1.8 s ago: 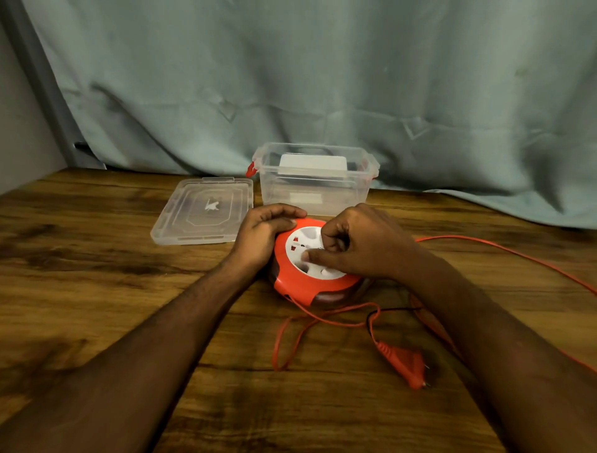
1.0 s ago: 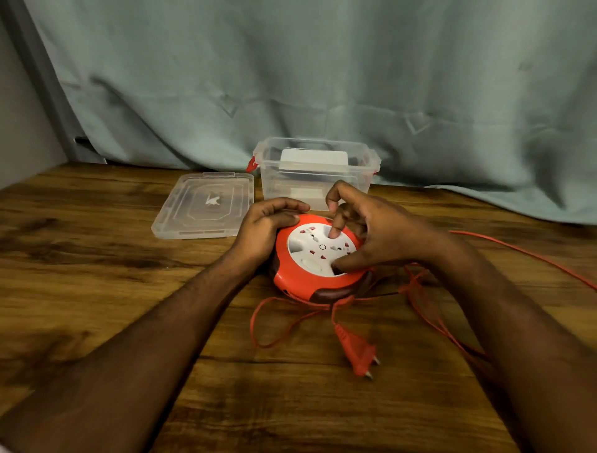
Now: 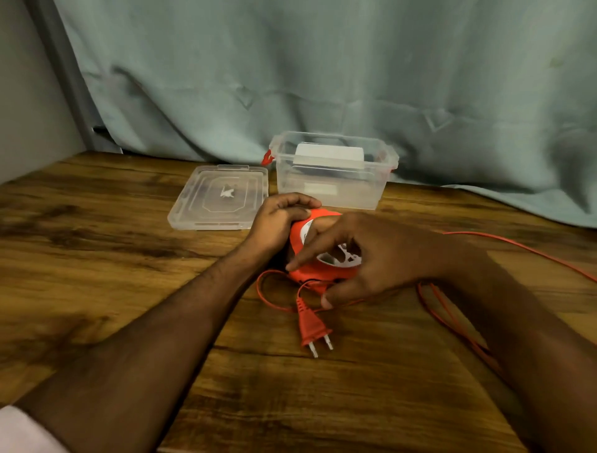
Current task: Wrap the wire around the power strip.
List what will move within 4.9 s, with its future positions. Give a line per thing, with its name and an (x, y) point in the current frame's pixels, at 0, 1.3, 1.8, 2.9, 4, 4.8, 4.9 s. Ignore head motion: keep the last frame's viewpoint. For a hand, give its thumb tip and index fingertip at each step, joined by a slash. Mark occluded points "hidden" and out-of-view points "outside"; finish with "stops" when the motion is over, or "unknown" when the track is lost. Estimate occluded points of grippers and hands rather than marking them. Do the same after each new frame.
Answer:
right hand: (319, 298)/(288, 265) (302, 297)/(290, 268) (298, 278)/(317, 273) (329, 305)/(339, 266) (302, 269)/(317, 264) (316, 273)/(309, 250) (329, 278)/(338, 261)

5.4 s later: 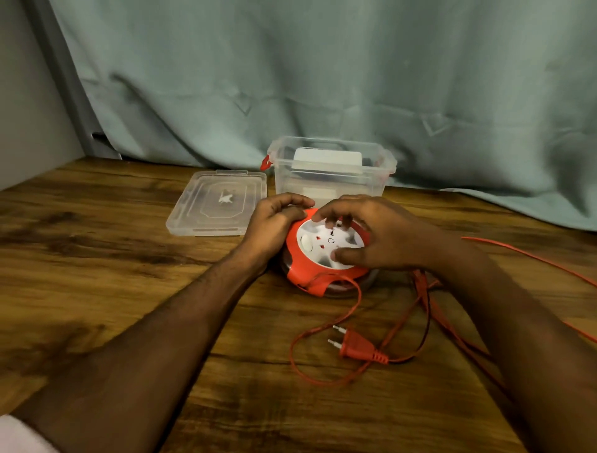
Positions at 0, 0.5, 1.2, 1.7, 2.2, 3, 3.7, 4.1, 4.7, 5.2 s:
right hand: (330, 257)/(314, 219) (313, 253)/(346, 236) (347, 261)/(327, 229) (340, 270)/(339, 216) (312, 265)/(355, 250) (344, 267)/(326, 207) (301, 241)/(346, 246) (327, 342)/(334, 326) (354, 255)/(341, 224) (341, 271)/(346, 229)

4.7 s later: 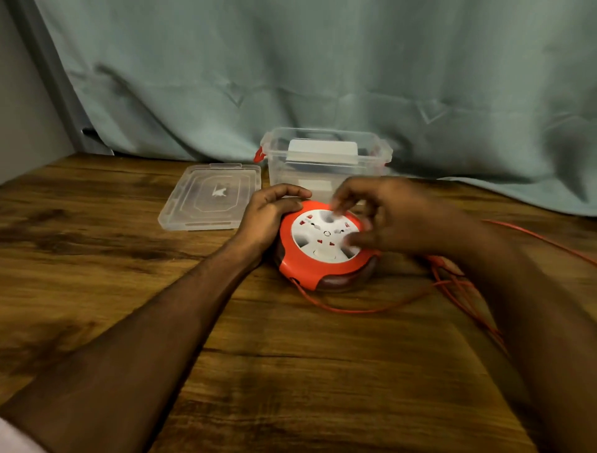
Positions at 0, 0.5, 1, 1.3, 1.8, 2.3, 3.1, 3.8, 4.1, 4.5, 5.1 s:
right hand: (348, 245)/(335, 214) (335, 262)/(339, 219) (299, 238)/(340, 244) (338, 249)/(315, 216) (338, 263)/(328, 209) (306, 250)/(352, 246) (347, 245)/(326, 213) (300, 245)/(343, 238) (307, 231)/(335, 231) (346, 259)/(319, 187) (308, 249)/(355, 244)

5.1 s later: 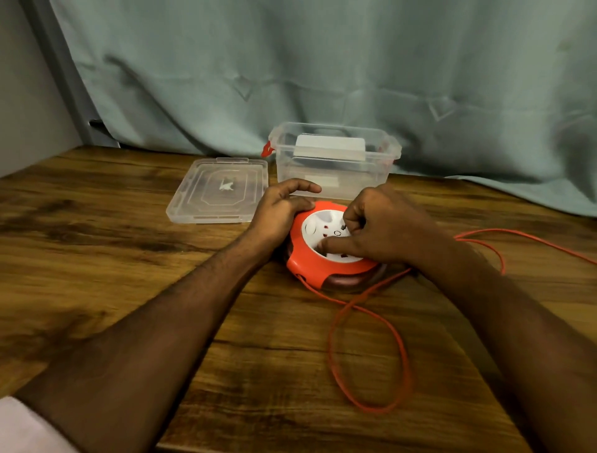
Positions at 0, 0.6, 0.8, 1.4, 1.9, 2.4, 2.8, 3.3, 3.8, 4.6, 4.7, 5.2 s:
right hand: (318, 244)/(366, 240) (346, 246)/(326, 210) (351, 251)/(332, 200) (309, 234)/(351, 233) (341, 235)/(329, 212) (346, 254)/(345, 199) (329, 252)/(352, 228) (303, 231)/(345, 225) (345, 243)/(331, 219) (324, 248)/(362, 236) (313, 242)/(356, 237) (346, 242)/(354, 229)

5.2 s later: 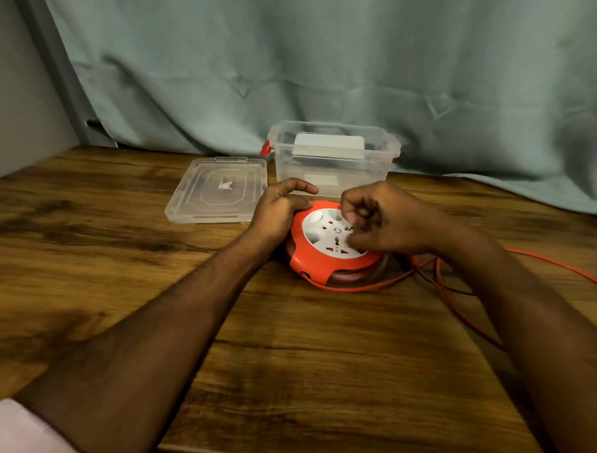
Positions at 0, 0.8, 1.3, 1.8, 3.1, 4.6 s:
right hand: (346, 240)/(354, 227) (343, 255)/(358, 213) (308, 232)/(352, 241) (352, 246)/(329, 216) (316, 229)/(346, 235) (316, 228)/(348, 234)

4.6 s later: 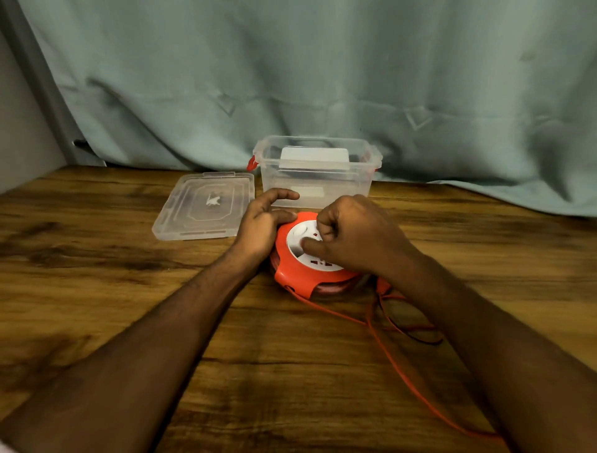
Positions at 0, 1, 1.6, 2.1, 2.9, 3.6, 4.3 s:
right hand: (302, 241)/(333, 245) (311, 262)/(348, 244) (288, 238)/(333, 225) (336, 260)/(319, 226) (295, 245)/(340, 244) (337, 261)/(320, 201) (293, 245)/(336, 242)

